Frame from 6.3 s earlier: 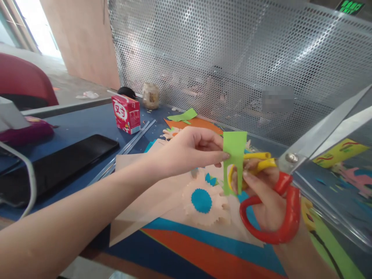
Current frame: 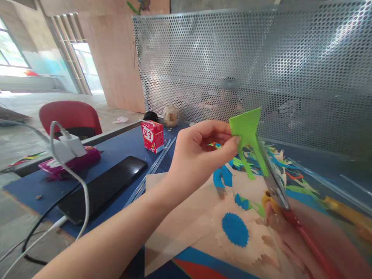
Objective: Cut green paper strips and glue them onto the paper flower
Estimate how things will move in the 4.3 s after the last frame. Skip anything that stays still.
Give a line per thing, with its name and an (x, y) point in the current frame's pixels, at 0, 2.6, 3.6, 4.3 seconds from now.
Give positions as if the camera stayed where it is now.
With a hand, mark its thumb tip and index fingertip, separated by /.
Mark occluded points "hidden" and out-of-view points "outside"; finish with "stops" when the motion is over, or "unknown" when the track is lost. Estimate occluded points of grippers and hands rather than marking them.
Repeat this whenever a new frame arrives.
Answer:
red and yellow scissors: (284, 208) (281, 204) (291, 185) (314, 181)
green paper piece with an arch cutout: (246, 135) (248, 141) (249, 162) (268, 183)
left hand: (241, 140)/(238, 140) (250, 149)/(246, 149) (244, 165)/(241, 163) (261, 193)/(256, 192)
right hand: (269, 213)/(263, 221) (258, 206)/(271, 225) (268, 179)/(278, 194) (272, 185)/(283, 193)

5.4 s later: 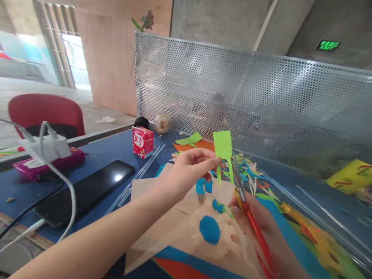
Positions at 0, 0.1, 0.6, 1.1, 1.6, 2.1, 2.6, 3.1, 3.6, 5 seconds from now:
green paper piece with an arch cutout: (224, 150) (225, 152) (228, 156) (227, 153) (226, 153) (226, 153) (225, 153) (228, 151) (231, 150) (234, 152)
left hand: (223, 160)/(218, 162) (224, 161)/(220, 164) (227, 166)/(223, 169) (225, 163)/(222, 166) (225, 163)/(221, 166) (223, 162)/(219, 167) (224, 161)/(219, 166) (219, 158)/(216, 156) (221, 156)/(215, 156) (222, 158)/(218, 160)
right hand: (230, 200)/(235, 212) (229, 201)/(235, 213) (230, 203)/(232, 211) (230, 204)/(232, 213) (228, 204)/(235, 217) (228, 204)/(233, 217) (226, 206)/(238, 221) (228, 204)/(239, 221) (226, 204)/(240, 222) (227, 203)/(237, 220)

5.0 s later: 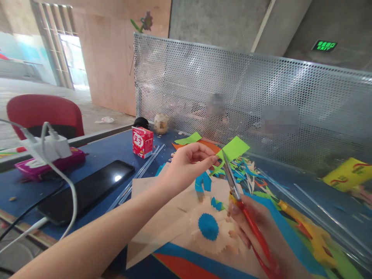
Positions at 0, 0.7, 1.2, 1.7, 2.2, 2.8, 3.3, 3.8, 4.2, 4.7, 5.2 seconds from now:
green paper piece with an arch cutout: (231, 151) (229, 158) (229, 159) (230, 162) (231, 163) (226, 166) (225, 165) (224, 165) (222, 157) (220, 156) (216, 156)
left hand: (220, 157)/(215, 159) (217, 154)/(213, 157) (218, 152)/(214, 159) (217, 151)/(210, 155) (218, 154)/(213, 159) (217, 152)/(210, 154) (212, 149)/(207, 153) (215, 151)/(211, 155) (220, 160)/(216, 158) (218, 159)/(210, 152) (214, 150)/(210, 154)

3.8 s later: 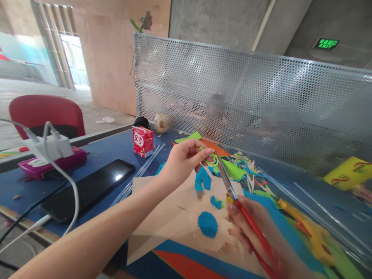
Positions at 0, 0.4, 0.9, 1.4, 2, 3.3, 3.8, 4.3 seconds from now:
red and yellow scissors: (234, 198) (238, 196) (238, 196) (235, 197) (235, 197) (250, 184) (253, 184) (250, 184)
green paper piece with an arch cutout: (223, 164) (221, 156) (219, 154) (215, 155) (215, 156) (224, 185) stops
left hand: (214, 150)/(210, 154) (219, 158)/(215, 157) (217, 158)/(209, 150) (213, 149)/(210, 153) (215, 152)/(212, 155) (227, 178)/(221, 181) (224, 177)/(219, 178) (229, 180)/(221, 180)
right hand: (226, 199)/(233, 218) (226, 195)/(238, 217) (223, 197)/(238, 215) (220, 198)/(234, 215) (221, 199)/(235, 217) (229, 191)/(234, 192) (230, 188)/(233, 194) (227, 190)/(233, 193)

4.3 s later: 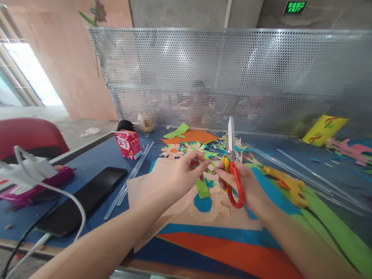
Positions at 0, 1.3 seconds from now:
red and yellow scissors: (231, 160) (219, 180)
green paper piece with an arch cutout: (210, 165) (204, 190)
left hand: (212, 161)/(206, 163) (203, 188)/(209, 190)
right hand: (213, 170)/(219, 171) (211, 189)/(214, 187)

